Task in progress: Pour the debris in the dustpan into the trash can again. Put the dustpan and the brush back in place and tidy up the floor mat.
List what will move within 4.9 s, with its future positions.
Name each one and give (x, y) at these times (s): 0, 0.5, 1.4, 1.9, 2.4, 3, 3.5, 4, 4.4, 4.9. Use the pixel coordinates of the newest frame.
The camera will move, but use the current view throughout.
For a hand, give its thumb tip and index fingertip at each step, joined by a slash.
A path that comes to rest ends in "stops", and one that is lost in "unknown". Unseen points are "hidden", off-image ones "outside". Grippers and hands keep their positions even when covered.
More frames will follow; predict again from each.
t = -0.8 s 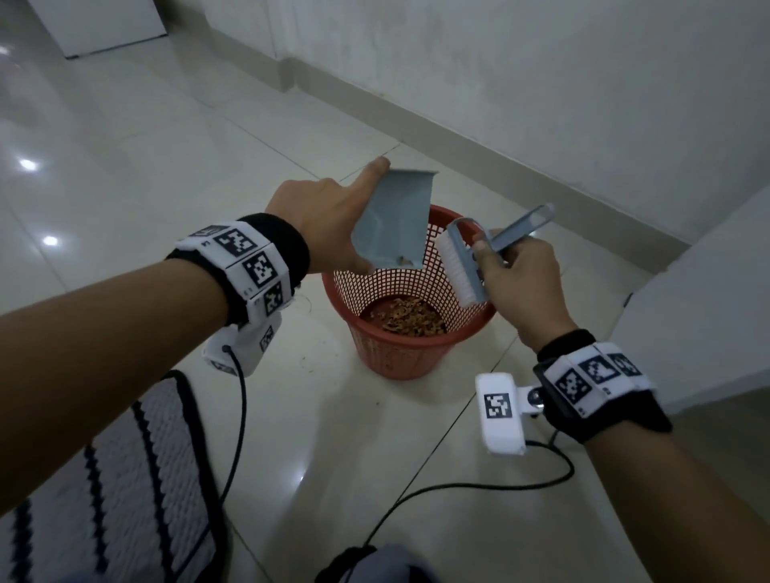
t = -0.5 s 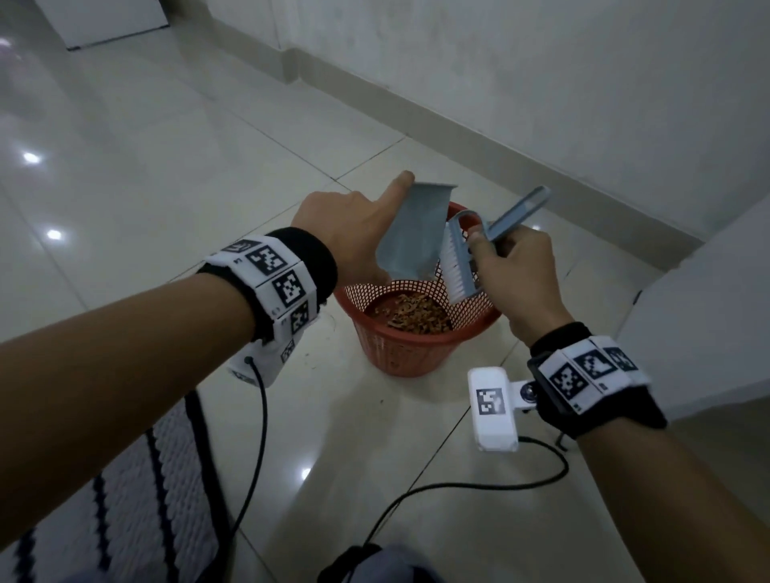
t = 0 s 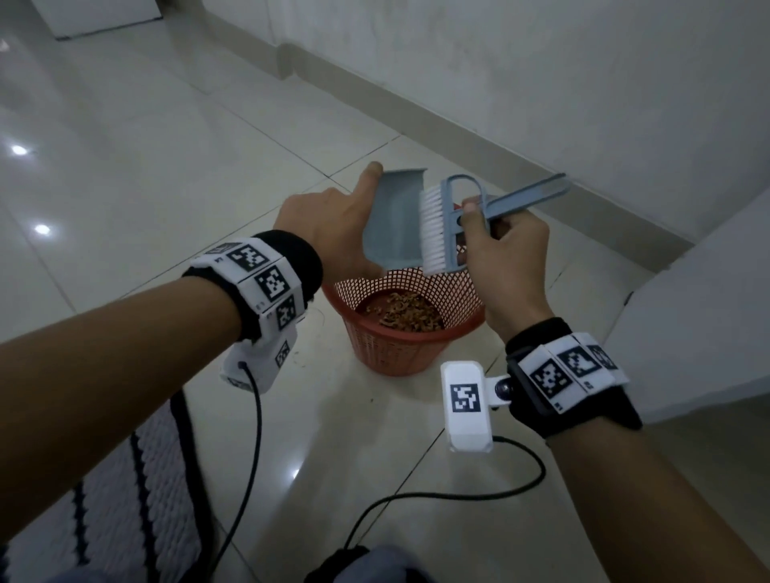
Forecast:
small blue dustpan: (396, 219) (396, 223) (413, 228) (526, 332) (530, 408) (474, 400) (489, 396) (469, 401) stops
blue hand brush with white bristles: (460, 221) (447, 217) (457, 201) (526, 302) (532, 395) (474, 398) (489, 392) (488, 399) (488, 399) hidden
gray floor mat with black stripes: (108, 517) (108, 517) (108, 517) (108, 517) (108, 517) (108, 517) (108, 517) (108, 517) outside outside
left hand: (391, 264)/(372, 157) (401, 270)/(369, 163) (424, 298)/(379, 187) (554, 401)/(520, 273) (514, 433)/(518, 366) (461, 424)/(448, 394) (461, 432)/(445, 412) (230, 455)/(191, 431) outside/(40, 564) (97, 577)/(13, 567)
right hand: (468, 201)/(456, 221) (455, 202)/(447, 219) (460, 211)/(460, 192) (534, 344)/(528, 301) (522, 449)/(527, 416) (468, 435)/(469, 432) (469, 433)/(474, 413) (247, 462)/(240, 448) (171, 559)/(168, 493) outside/(135, 485)

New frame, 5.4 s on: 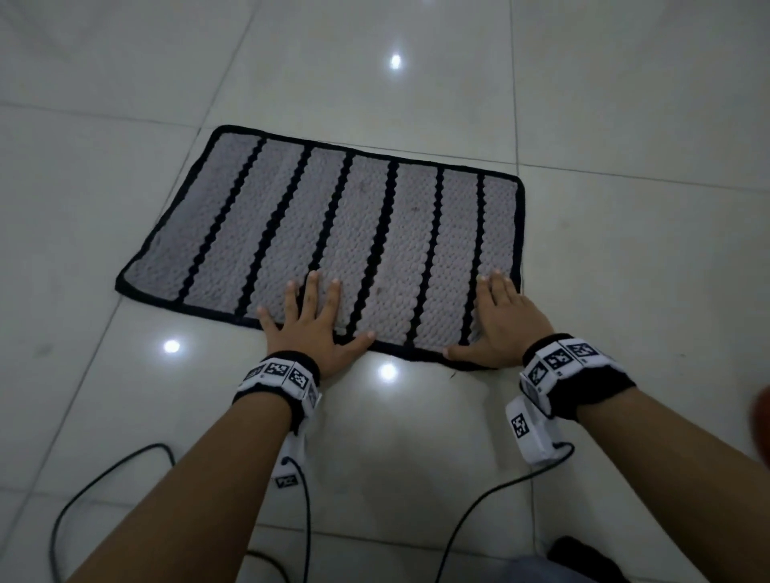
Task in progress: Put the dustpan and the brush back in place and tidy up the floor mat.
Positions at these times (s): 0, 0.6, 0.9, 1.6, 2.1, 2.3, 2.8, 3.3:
left hand: (375, 334)/(337, 280) (381, 329)/(338, 278) (385, 326)/(340, 275) (386, 322)/(339, 273) (387, 323)/(339, 273) (388, 325)/(339, 275) (387, 327)/(342, 275) (371, 271)/(325, 241)
right hand: (443, 350)/(482, 274) (440, 333)/(483, 264) (443, 331)/(486, 264) (497, 366)/(525, 323) (471, 329)/(505, 296) (477, 347)/(502, 310) (489, 348)/(509, 313) (504, 280)/(515, 294)

